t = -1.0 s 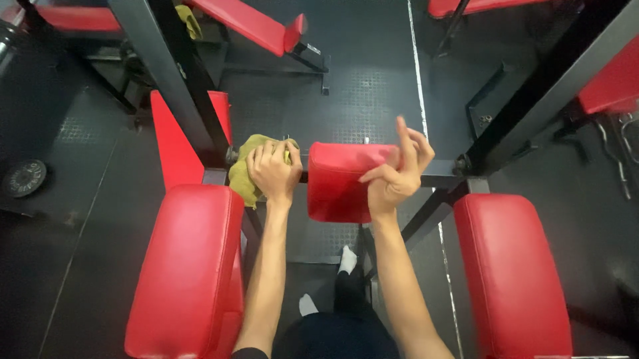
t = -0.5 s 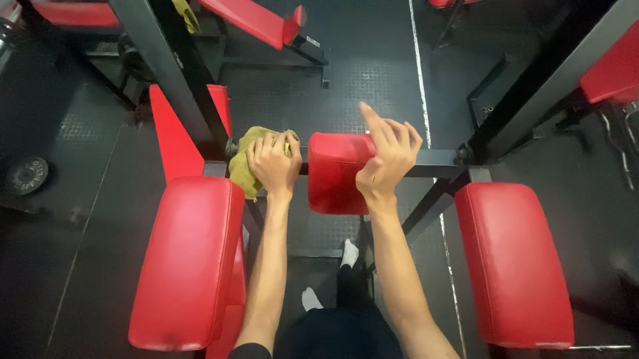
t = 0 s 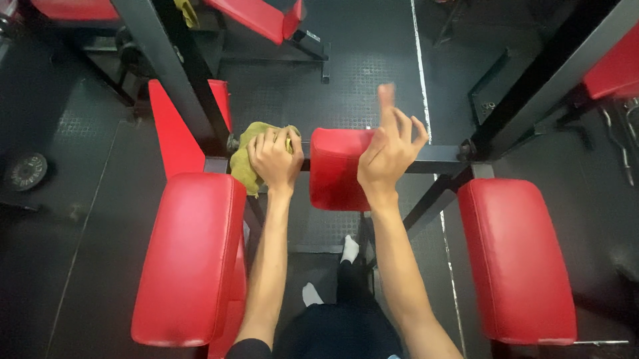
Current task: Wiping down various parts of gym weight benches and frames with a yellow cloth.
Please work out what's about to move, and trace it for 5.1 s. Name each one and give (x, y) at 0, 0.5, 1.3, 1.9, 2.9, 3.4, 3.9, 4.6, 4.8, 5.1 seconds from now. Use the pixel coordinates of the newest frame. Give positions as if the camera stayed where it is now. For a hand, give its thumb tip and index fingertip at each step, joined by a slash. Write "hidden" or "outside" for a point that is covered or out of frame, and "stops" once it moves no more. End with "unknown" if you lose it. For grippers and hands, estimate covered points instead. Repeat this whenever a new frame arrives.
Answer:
yellow cloth: (257, 155) (260, 154) (271, 154) (264, 155) (526, 228) (481, 260) (445, 221) (492, 234) (489, 228) (498, 239)
left hand: (292, 129)/(290, 134) (295, 130)/(290, 126) (307, 149)/(282, 138) (298, 127)/(281, 137) (541, 230)/(557, 208) (488, 276)/(520, 275) (490, 233)/(498, 232) (516, 230)/(535, 217) (530, 229)/(530, 217) (522, 233)/(547, 225)
right hand: (377, 130)/(374, 92) (351, 125)/(427, 94) (305, 151)/(395, 87) (336, 139)/(354, 123) (534, 350)/(549, 346) (497, 274)/(537, 275) (474, 243)/(505, 238) (512, 250)/(547, 242) (535, 242)/(549, 239) (515, 257)/(544, 245)

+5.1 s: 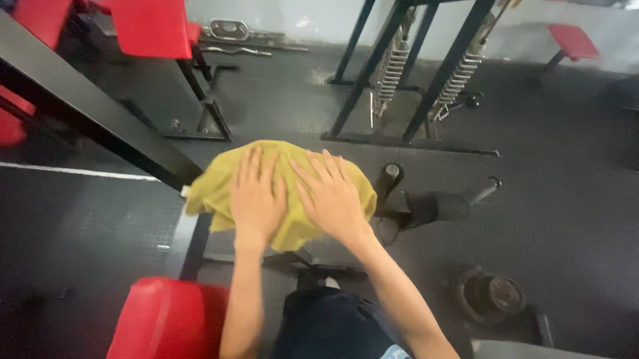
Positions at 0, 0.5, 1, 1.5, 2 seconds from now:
yellow cloth: (282, 192) (277, 197) (269, 223) (277, 217) (285, 230)
left hand: (279, 175)/(277, 156) (281, 177)/(272, 161) (274, 202)/(266, 180) (279, 191)/(269, 177) (286, 222)/(276, 198)
right hand: (295, 186)/(290, 164) (293, 180)/(289, 161) (291, 221)/(290, 191) (286, 198)/(285, 181) (300, 230)/(293, 202)

